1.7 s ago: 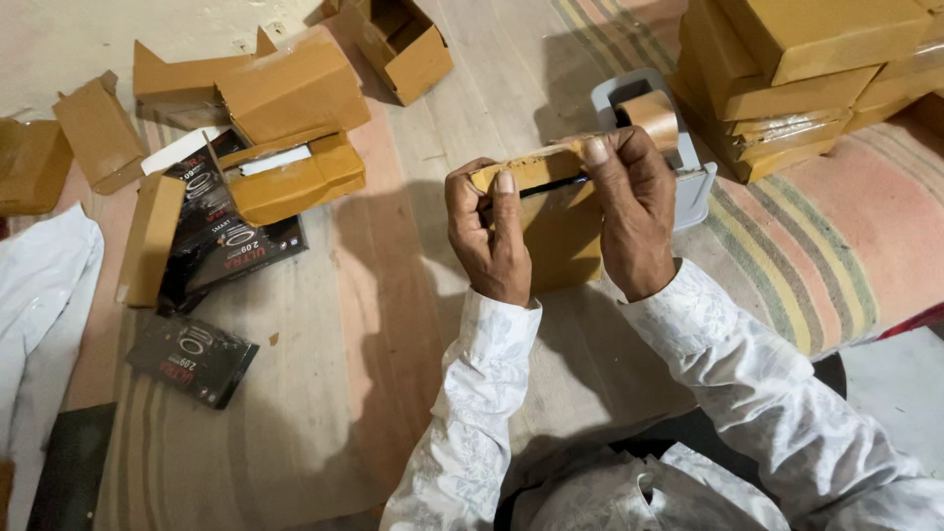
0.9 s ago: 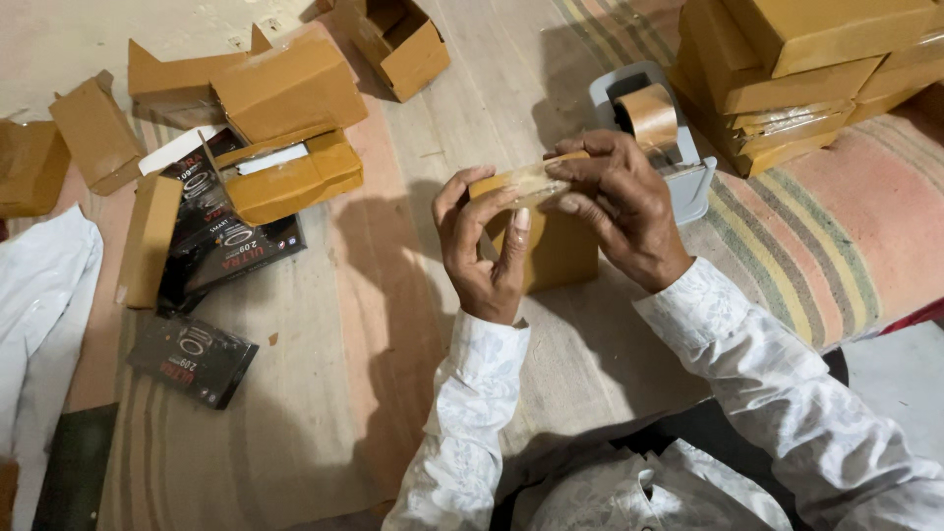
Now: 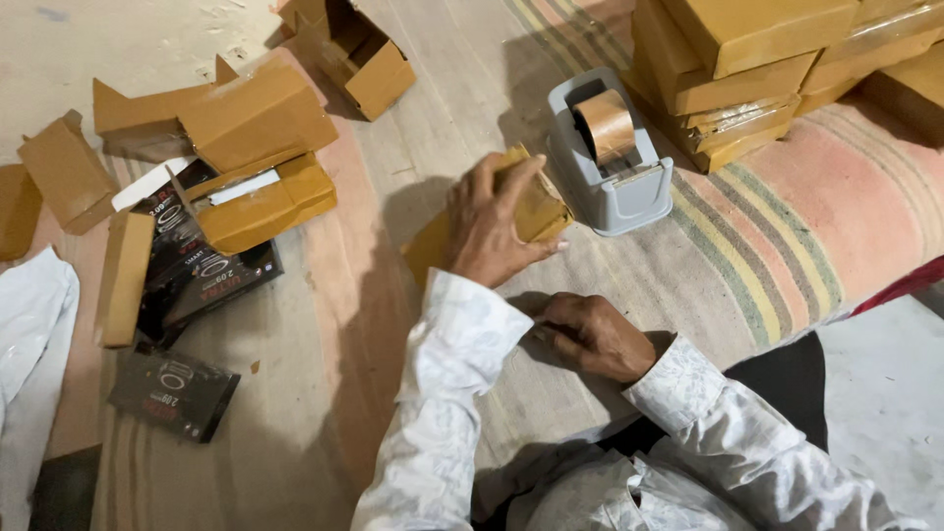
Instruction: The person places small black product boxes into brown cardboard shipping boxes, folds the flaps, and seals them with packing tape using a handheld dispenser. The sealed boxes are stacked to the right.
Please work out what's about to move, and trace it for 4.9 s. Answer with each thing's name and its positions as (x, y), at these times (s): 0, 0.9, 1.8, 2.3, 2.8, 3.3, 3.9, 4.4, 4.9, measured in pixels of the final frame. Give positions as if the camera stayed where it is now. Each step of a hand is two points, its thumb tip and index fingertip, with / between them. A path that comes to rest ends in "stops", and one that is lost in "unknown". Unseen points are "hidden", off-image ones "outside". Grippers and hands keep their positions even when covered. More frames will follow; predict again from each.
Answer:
flat brown cardboard box: (487, 224) (471, 236) (471, 233) (472, 238) (472, 233) (471, 233) (446, 272) (433, 276) (447, 274)
strip of clear tape: hidden hidden (610, 148) (614, 181) (626, 192) (626, 197) (563, 285) (505, 270) (503, 266)
left hand: (558, 251)/(535, 158) (557, 227)/(540, 196) (586, 220)/(540, 179) (571, 218)/(536, 185) (577, 222)/(534, 188) (586, 227)/(535, 192) (521, 311)/(489, 229) (506, 305)/(427, 241) (503, 334)/(458, 228)
right hand: (551, 337)/(531, 320) (658, 152)/(664, 148) (613, 144)/(627, 156) (636, 170)/(642, 192) (628, 196)/(635, 218) (623, 207)/(624, 225) (575, 286)/(571, 269) (510, 269)/(514, 213) (515, 269)/(545, 209)

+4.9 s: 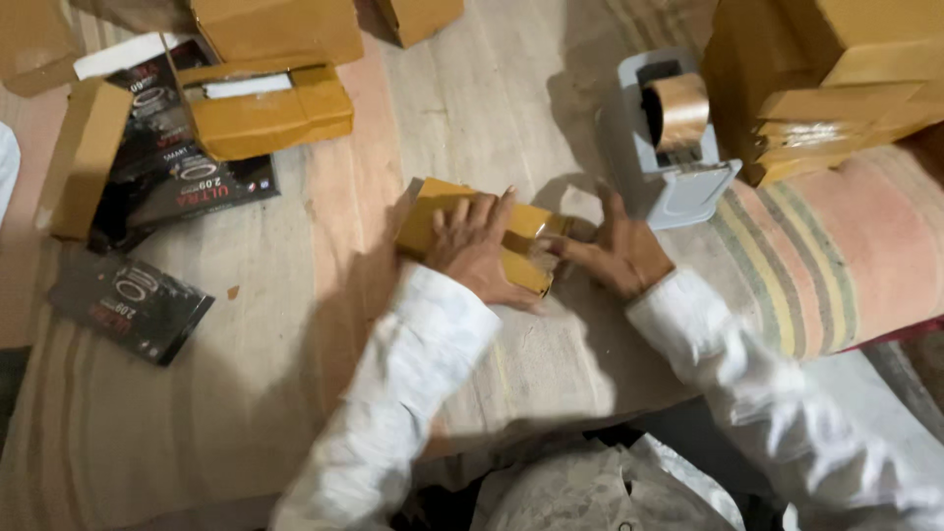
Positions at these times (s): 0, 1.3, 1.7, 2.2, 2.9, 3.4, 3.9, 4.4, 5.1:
flat brown cardboard box: (484, 236) (495, 230) (498, 228) (500, 228) (502, 210) (491, 210) (501, 224) (474, 224) (518, 213)
strip of clear tape: (544, 239) (489, 176) (497, 190) (501, 195) (500, 179) (484, 183) hidden hidden hidden
left hand: (536, 313)/(507, 187) (498, 197)/(457, 165) (499, 207)/(460, 183) (498, 206)/(463, 185) (509, 206)/(460, 202) (450, 186)/(421, 190) (527, 199)/(518, 149) (474, 166)/(438, 171) (434, 188)/(433, 197)
right hand: (560, 245)/(603, 185) (501, 197)/(512, 146) (509, 205)/(527, 164) (510, 218)/(528, 163) (498, 191)/(532, 177) (515, 154)/(540, 140) (569, 142)/(543, 139) (542, 194)/(510, 215) (454, 205)/(476, 163)

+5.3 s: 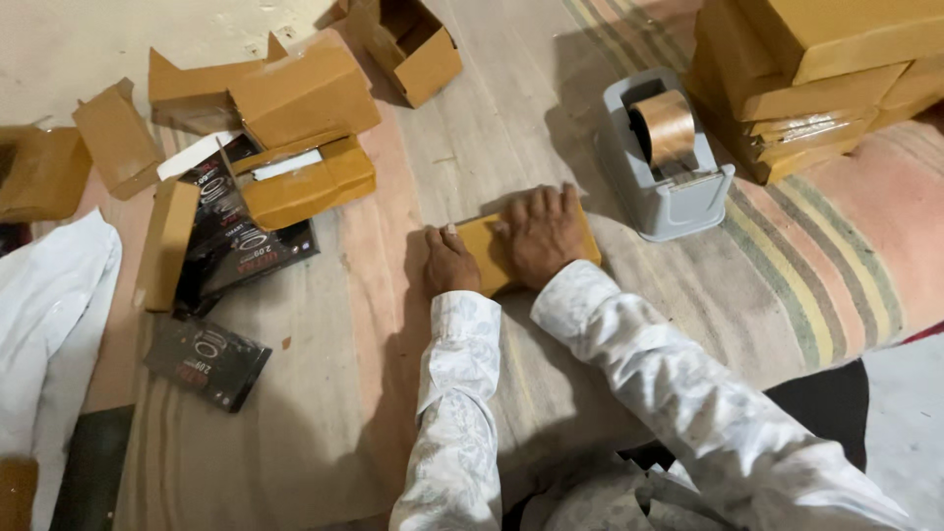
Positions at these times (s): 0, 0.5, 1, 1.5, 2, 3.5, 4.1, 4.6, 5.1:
flat brown cardboard box: (524, 248) (522, 243) (524, 245) (521, 240) (524, 246) (513, 256) (505, 239) (511, 223) (511, 237)
left hand: (450, 222)/(442, 228) (510, 217)/(469, 222) (503, 216)/(469, 227) (494, 227)/(492, 219) (537, 303)/(491, 221) (485, 237)/(466, 233) (517, 301)/(479, 223) (503, 228)/(464, 216) (471, 218)/(433, 214)
right hand: (499, 224)/(517, 204) (532, 213)/(549, 202) (528, 219)/(550, 202) (509, 242)/(513, 220) (535, 292)/(534, 210) (515, 229)/(542, 202) (543, 295)/(531, 210) (531, 233)/(562, 197) (507, 211)/(550, 189)

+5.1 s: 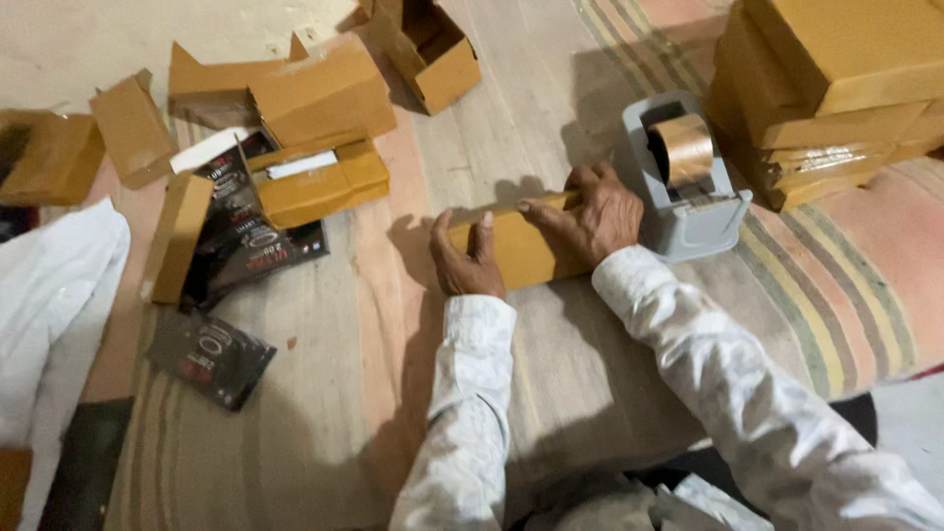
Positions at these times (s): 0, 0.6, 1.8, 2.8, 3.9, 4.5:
flat brown cardboard box: (527, 243) (527, 241) (522, 245) (518, 245) (522, 242) (570, 330)
left hand: (488, 222)/(447, 217) (503, 215)/(498, 213) (502, 211)/(485, 221) (502, 221)/(483, 224) (498, 223)/(485, 222) (476, 254)/(476, 255)
right hand: (525, 217)/(568, 197) (510, 217)/(528, 199) (517, 219)/(540, 201) (518, 221)/(540, 204) (538, 215)/(545, 199) (607, 321)/(625, 317)

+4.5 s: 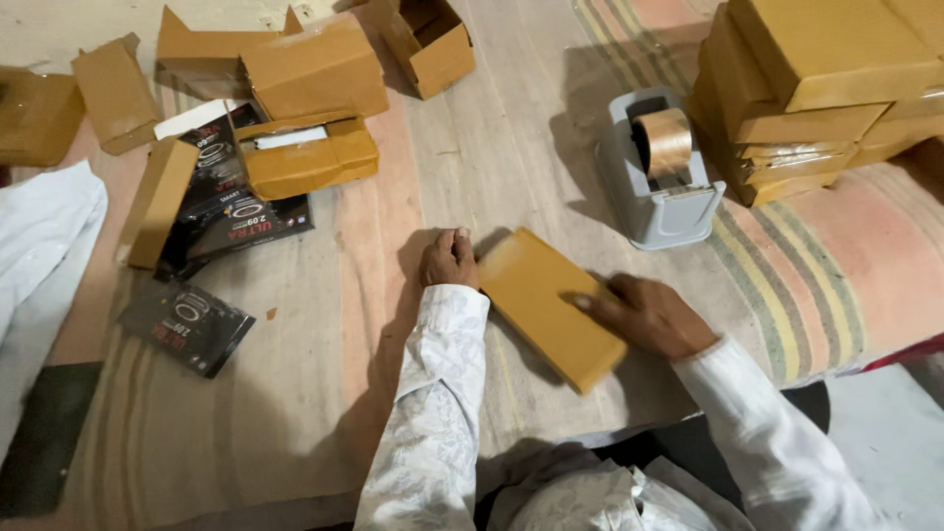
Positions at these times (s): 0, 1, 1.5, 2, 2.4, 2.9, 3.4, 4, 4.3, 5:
open brown cardboard box: (423, 40) (423, 40) (423, 40) (426, 26) (442, 64) (462, 230) (463, 225) (463, 225) (460, 237) (444, 245)
black ULTRA product box: (187, 326) (187, 326) (187, 326) (187, 326) (187, 326) (187, 326) (192, 325) (625, 313) (664, 206) (505, 218)
left hand: (464, 233)/(464, 235) (472, 243)/(470, 243) (471, 238)/(468, 238) (445, 110)/(441, 103) (450, 103)/(448, 104) (509, 265)/(479, 237) (257, 326)/(203, 327) (530, 369)/(514, 284) (455, 276)/(441, 243) (448, 283)/(454, 276)

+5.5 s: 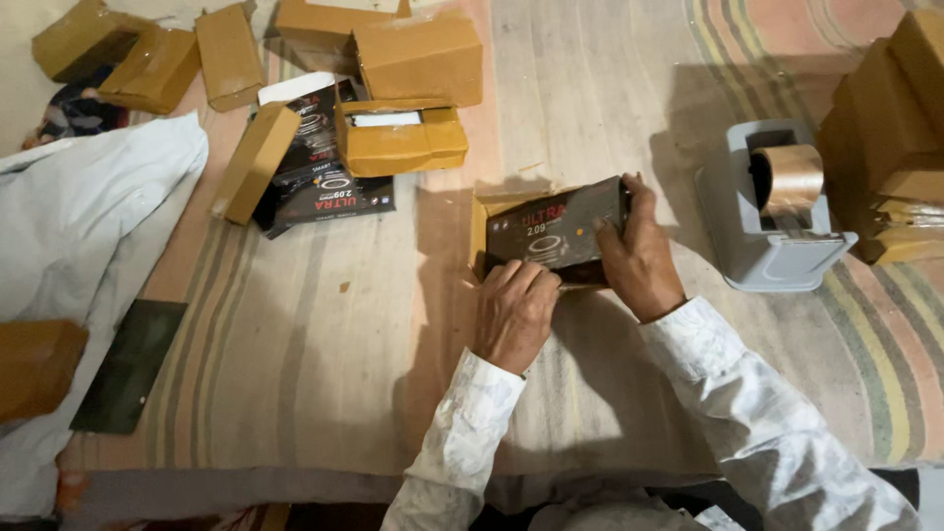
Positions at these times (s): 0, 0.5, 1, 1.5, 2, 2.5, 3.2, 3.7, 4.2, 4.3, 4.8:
open brown cardboard box: (549, 240) (566, 226) (559, 219) (556, 227) (558, 234) (546, 232) (549, 236) (544, 237) (546, 236) stops
left hand: (560, 288)/(552, 289) (559, 273)/(568, 187) (548, 260)/(590, 198) (544, 267)/(579, 214) (602, 264)/(623, 233) (582, 267)/(583, 241) (542, 277)/(564, 219) (557, 276)/(563, 222) (573, 275)/(577, 185) (570, 275)/(573, 187) (551, 262)/(500, 213)
right hand: (601, 222)/(629, 176) (622, 223)/(629, 190) (660, 236)/(686, 210) (649, 235)/(658, 218) (637, 242)/(636, 241) (623, 250)/(639, 233) (633, 254)/(638, 235) (624, 252)/(632, 217) (617, 265)/(624, 214) (614, 264)/(620, 220) (615, 255)/(605, 233)

